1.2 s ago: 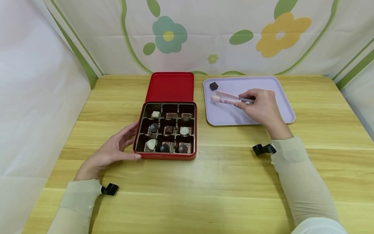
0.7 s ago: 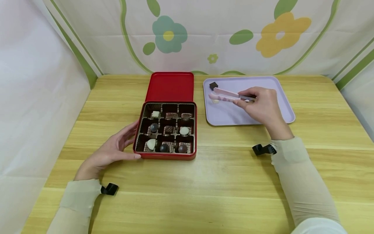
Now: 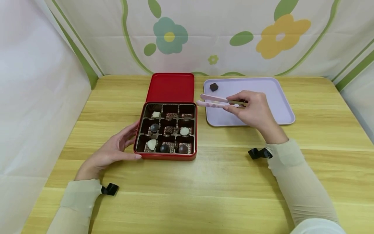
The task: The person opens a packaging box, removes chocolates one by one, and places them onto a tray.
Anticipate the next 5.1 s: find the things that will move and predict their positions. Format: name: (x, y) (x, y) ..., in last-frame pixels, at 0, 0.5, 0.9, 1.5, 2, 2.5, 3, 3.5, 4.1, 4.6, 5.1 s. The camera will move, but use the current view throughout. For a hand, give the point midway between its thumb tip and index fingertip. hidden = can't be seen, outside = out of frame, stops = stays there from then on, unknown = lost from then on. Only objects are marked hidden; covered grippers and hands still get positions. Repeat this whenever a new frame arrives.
pink tongs: (221, 102) (217, 103) (213, 112) (205, 121) (199, 121) (199, 120) (199, 120) (210, 115) (222, 111) (240, 109) (240, 113)
round white chocolate: (185, 131) (185, 131) (185, 131) (185, 131) (185, 131) (185, 130) (185, 129) (187, 122) (196, 116) (217, 112) (217, 116)
right hand: (226, 103) (225, 105) (219, 113) (210, 121) (203, 120) (204, 120) (205, 120) (216, 115) (229, 111) (248, 109) (248, 111)

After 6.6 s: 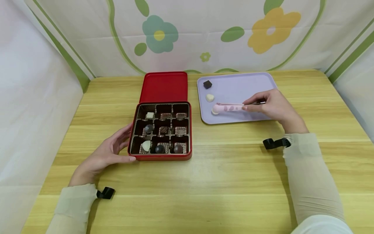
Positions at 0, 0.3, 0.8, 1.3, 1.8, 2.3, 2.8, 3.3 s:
pink tongs: (238, 107) (236, 108) (237, 106) (226, 106) (215, 114) (212, 116) (201, 118) (189, 118)
right hand: (245, 106) (243, 107) (244, 105) (232, 105) (221, 114) (218, 115) (206, 118) (193, 119)

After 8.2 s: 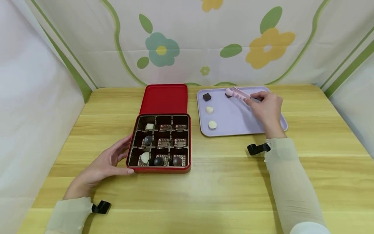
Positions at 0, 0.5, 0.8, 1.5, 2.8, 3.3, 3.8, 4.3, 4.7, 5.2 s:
pink tongs: (244, 96) (242, 91) (236, 89) (223, 100) (199, 141) (196, 142) (195, 143) (190, 147) (191, 143) (197, 137)
right hand: (250, 97) (248, 92) (242, 90) (228, 100) (204, 142) (200, 140) (200, 142) (194, 146) (197, 142) (202, 135)

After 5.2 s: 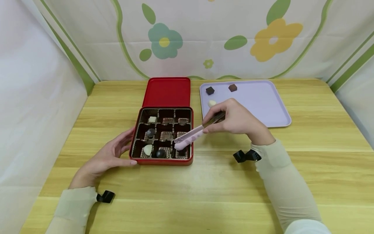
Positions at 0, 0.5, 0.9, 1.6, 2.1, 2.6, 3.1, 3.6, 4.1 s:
pink tongs: (199, 131) (222, 114) (248, 101) (259, 100) (261, 101) (263, 101) (265, 102) (260, 100) (259, 93)
round brown chocolate: (181, 149) (198, 128) (223, 107) (236, 102) (238, 102) (242, 102) (240, 103) (237, 101) (237, 101)
right hand: (205, 129) (228, 111) (254, 99) (267, 100) (269, 100) (271, 100) (273, 102) (269, 101) (266, 93)

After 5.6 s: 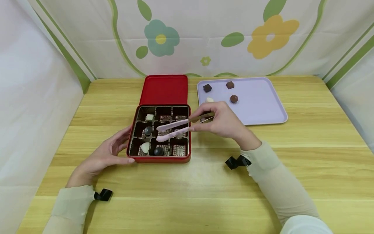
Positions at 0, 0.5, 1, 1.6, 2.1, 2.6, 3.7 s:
pink tongs: (185, 127) (175, 139) (172, 140) (170, 140) (170, 140) (174, 134) (206, 104)
round dark chocolate: (158, 151) (158, 151) (158, 151) (157, 149) (157, 148) (155, 145) (178, 113)
right hand: (189, 126) (178, 139) (175, 141) (173, 141) (173, 141) (178, 133) (214, 102)

